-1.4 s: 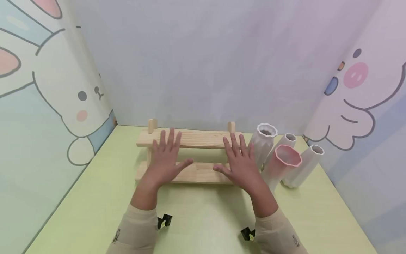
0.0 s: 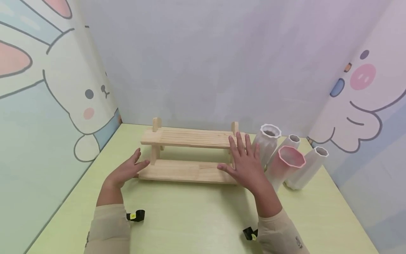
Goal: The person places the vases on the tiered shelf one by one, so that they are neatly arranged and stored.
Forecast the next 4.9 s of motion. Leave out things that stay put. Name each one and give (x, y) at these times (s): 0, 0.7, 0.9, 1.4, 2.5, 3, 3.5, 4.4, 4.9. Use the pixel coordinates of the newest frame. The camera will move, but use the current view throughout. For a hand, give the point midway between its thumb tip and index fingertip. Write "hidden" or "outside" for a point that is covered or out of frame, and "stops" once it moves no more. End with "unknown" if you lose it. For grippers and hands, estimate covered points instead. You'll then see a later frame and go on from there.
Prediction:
pink and white ombre vase: (282, 169) (282, 169) (282, 169) (282, 169) (281, 173) (280, 172) (284, 167) (274, 162) (272, 162)
left hand: (141, 155) (147, 165) stops
right hand: (225, 153) (229, 150) (244, 144) (296, 138) (290, 159) (288, 160) (293, 153) (282, 148) (278, 148)

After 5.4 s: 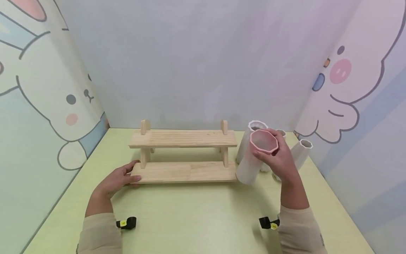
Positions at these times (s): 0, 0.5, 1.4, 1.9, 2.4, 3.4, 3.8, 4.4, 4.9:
pink and white ombre vase: (255, 157) (252, 156) (243, 153) (236, 152) (232, 152) (223, 151) (217, 151) (214, 150) (207, 150)
right hand: (260, 143) (257, 140) (246, 139) (238, 138) (233, 138) (223, 137) (217, 136) (212, 136) (204, 136)

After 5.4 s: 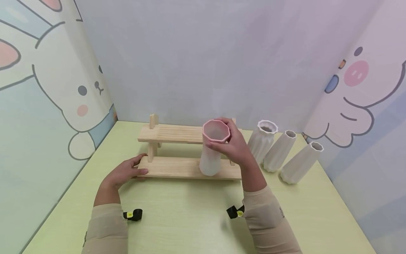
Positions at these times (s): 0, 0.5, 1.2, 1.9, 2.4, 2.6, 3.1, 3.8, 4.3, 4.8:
pink and white ombre vase: (213, 148) (206, 147) (201, 147) (194, 146) (188, 146) (186, 146) (182, 146) (176, 146) (173, 146) (168, 146)
right hand: (211, 134) (203, 132) (196, 132) (188, 132) (182, 131) (179, 131) (175, 132) (168, 131) (164, 131) (160, 131)

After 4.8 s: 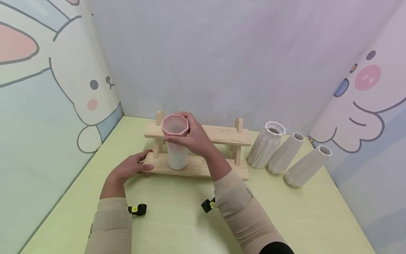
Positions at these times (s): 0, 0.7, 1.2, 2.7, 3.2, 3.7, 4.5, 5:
pink and white ombre vase: (176, 142) (172, 141) hidden (165, 141) stops

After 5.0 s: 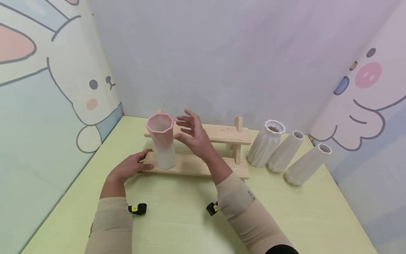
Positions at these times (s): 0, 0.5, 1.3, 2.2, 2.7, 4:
right hand: (179, 121) (186, 121) (199, 122) (216, 123) (226, 122) (254, 123)

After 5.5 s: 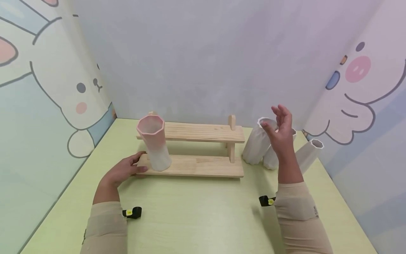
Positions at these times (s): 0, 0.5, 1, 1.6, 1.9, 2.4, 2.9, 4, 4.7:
right hand: (273, 112) (268, 117) (266, 119) (266, 120) (264, 121) (264, 122) (266, 121) (274, 117) (269, 118)

